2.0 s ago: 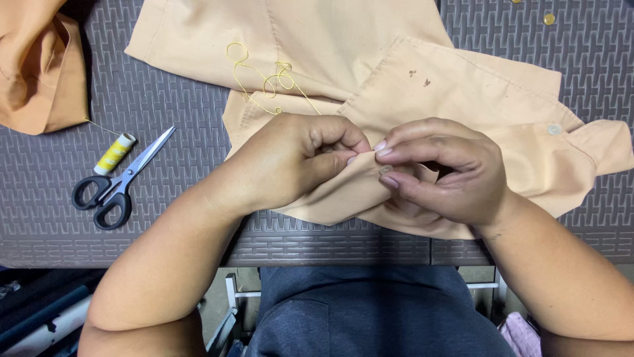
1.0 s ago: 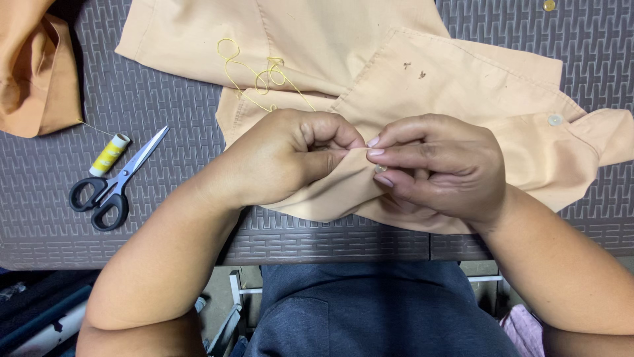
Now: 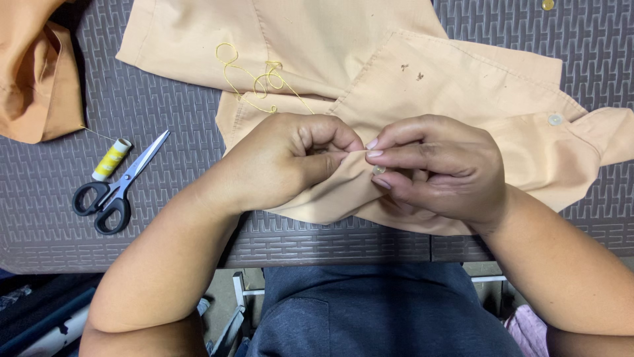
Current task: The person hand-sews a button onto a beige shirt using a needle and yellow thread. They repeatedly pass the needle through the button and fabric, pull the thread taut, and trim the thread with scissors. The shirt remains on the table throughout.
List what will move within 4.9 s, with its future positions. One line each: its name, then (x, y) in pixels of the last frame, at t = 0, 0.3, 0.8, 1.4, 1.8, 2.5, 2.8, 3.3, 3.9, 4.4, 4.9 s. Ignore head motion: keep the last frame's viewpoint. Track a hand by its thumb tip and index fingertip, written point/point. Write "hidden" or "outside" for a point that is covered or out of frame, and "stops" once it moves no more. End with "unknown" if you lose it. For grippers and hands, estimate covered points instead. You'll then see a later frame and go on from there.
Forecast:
beige shirt: (381, 102) (382, 102) (383, 102) (390, 96) (398, 86) (388, 93) (387, 97) (383, 96) stops
small translucent button: (378, 171) (377, 174) (379, 163) (380, 157) (381, 154) (383, 151) (385, 150) (380, 148) stops
sewing needle: (364, 150) (365, 146) (367, 139) (370, 130) (353, 132) hidden hidden hidden hidden (190, 69) (282, 103)
yellow thread strand: (260, 80) (259, 80) (258, 82) (257, 77) (261, 77) (295, 87) (244, 121) (255, 117) (354, 113) (239, 109) (212, 67)
left hand: (347, 157)/(362, 155) (349, 160)/(363, 162) (356, 153)/(370, 147) (359, 139)/(368, 120) (385, 170)/(386, 150) (236, 103)/(246, 97) outside (366, 161)/(361, 142) (370, 156)/(360, 145) (169, 50)/(166, 51) (90, 42)/(87, 29)
right hand: (378, 179)/(374, 161) (378, 182)/(374, 164) (378, 171)/(375, 150) (380, 167)/(377, 144) (386, 170)/(375, 148) (393, 164)/(381, 141) (390, 162)/(383, 139) (389, 158)/(381, 135) (386, 157)/(378, 135) (382, 158)/(379, 136) (378, 155)/(378, 135)

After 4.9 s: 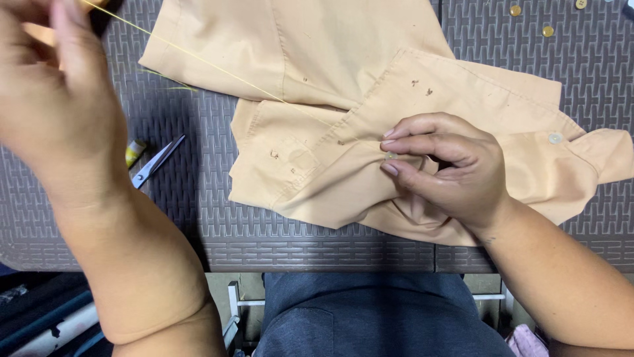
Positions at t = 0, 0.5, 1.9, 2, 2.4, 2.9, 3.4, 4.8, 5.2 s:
beige shirt: (392, 109) (394, 108) (393, 101) (399, 102) (404, 104) (398, 108) (393, 111) (401, 114) (418, 120)
sewing needle: (300, 114) (378, 145) hidden hidden hidden (403, 153) (396, 146) (399, 163) (402, 158)
yellow thread strand: (233, 77) (242, 70) (266, 56) (267, 57) (277, 58) (299, 62) (294, 70) (286, 78) (269, 66)
left hand: (122, 51)/(120, 38) (376, 167)/(371, 150) (355, 150)/(350, 120) (380, 160)/(372, 142) (356, 116)/(360, 106) (379, 159)/(390, 144) (376, 164)/(388, 146) (402, 172)/(382, 141) (379, 156)/(368, 136)
right hand: (387, 166)/(389, 147) (388, 166)/(387, 143) (415, 157)/(414, 108) (412, 154)/(410, 108) (413, 164)/(401, 155) (406, 161)/(402, 142) (403, 163)/(398, 142) (406, 170)/(402, 150) (494, 171)/(507, 104)

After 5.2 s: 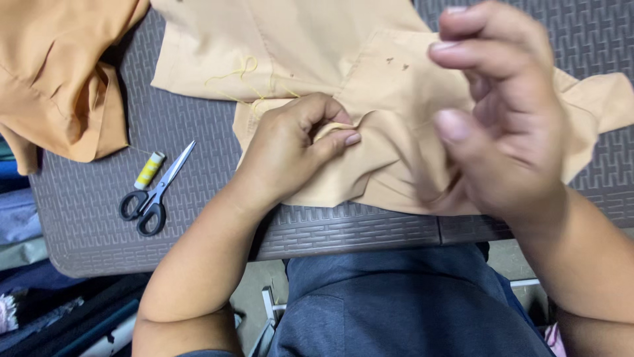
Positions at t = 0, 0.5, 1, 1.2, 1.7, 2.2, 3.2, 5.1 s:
beige shirt: (386, 99) (386, 98) (362, 92) (364, 84) (360, 74) (365, 83) (363, 96) (373, 110)
sewing needle: (364, 131) (364, 123) (364, 114) (363, 120) (361, 124) (339, 68) hidden hidden
yellow thread strand: (246, 73) (245, 68) (229, 81) (224, 80) (224, 80) (214, 76) hidden hidden
left hand: (357, 138)/(345, 121) (350, 125)/(339, 115) (362, 146)/(350, 140) (353, 159)/(345, 143) (353, 140)/(357, 133) (296, 104)/(301, 102) unknown
right hand: (430, 122)/(427, 61) (404, 175)/(393, 159) (383, 160)/(403, 104) (379, 142)/(379, 122) (376, 151)/(377, 137) (372, 167)/(371, 160) (382, 179)/(359, 186) (401, 149)/(402, 161)

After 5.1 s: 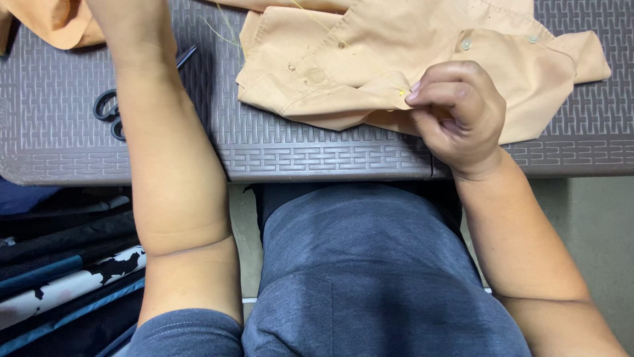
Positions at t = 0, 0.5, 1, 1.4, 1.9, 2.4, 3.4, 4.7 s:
beige shirt: (396, 50) (400, 47) (414, 36) (420, 41) (426, 61) (432, 31) (396, 1) (397, 7)
sewing needle: hidden hidden hidden hidden (398, 137) (397, 101) (395, 24) (391, 44)
yellow thread strand: hidden hidden (310, 63) (326, 65) (341, 75) (297, 21) outside (266, 4)
right hand: (411, 96)/(418, 98) (403, 99)/(409, 103) (415, 129)/(416, 123) (413, 154)/(412, 131) (404, 150)/(406, 123) (409, 109)/(407, 90) (405, 62)/(400, 42) (403, 68)/(397, 46)

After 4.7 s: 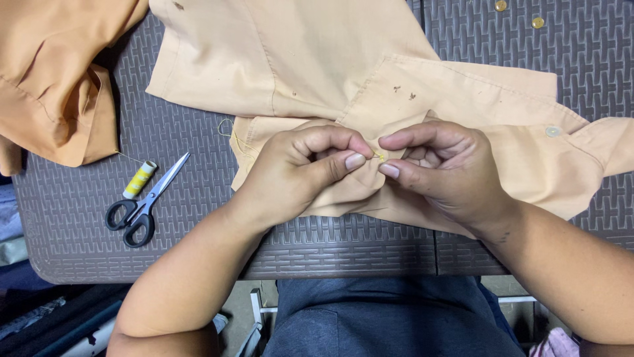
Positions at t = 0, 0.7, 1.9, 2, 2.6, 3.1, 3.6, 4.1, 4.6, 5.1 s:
beige shirt: (381, 109) (381, 111) (369, 107) (374, 104) (373, 113) (398, 147) (407, 124) (374, 118) (367, 121) (368, 118)
sewing needle: (375, 154) (377, 153) hidden hidden hidden hidden hidden hidden hidden (343, 122)
yellow thread strand: (236, 137) (236, 141) (227, 162) (230, 159) (250, 159) (264, 150) (267, 154) (303, 156) (292, 148) (361, 145)
left hand: (358, 159)/(368, 154) (360, 159)/(367, 146) (358, 178)/(357, 165) (364, 174)/(360, 160) (376, 152)/(373, 135) (374, 148)/(370, 146) (356, 145)/(349, 137) (125, 84)/(136, 91) (93, 91)/(108, 80) (350, 144)/(344, 134)
right hand: (394, 169)/(387, 145) (396, 170)/(387, 141) (393, 166)/(387, 143) (392, 164)/(386, 140) (384, 150)/(386, 116) (380, 150)/(378, 124) (372, 143)/(365, 123) (369, 155)/(368, 137) (369, 151)/(367, 132) (370, 150)/(370, 131)

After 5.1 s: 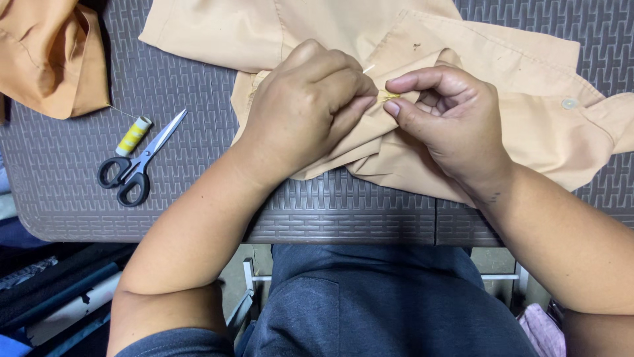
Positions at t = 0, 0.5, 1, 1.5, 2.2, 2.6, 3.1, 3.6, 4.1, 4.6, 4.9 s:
beige shirt: (391, 71) (391, 66) (386, 64) (395, 61) (383, 66) (380, 68) (383, 67) (384, 62) (383, 66) stops
sewing needle: (368, 69) hidden hidden hidden (348, 79) (354, 86) (364, 84) (379, 90) hidden hidden hidden
yellow thread strand: (386, 97) (347, 87) (359, 89) (375, 87) (371, 88) (369, 89) (372, 89) (386, 103) (261, 88) (364, 97) (337, 82)
left hand: (374, 97)/(368, 84) (225, 9)/(219, 8) outside (61, 41)/(76, 15) (334, 86)/(341, 69) (333, 91)/(340, 78) (345, 93)/(351, 72) (356, 89)/(366, 81) outside (333, 96)/(330, 83) (250, 34)/(243, 33)

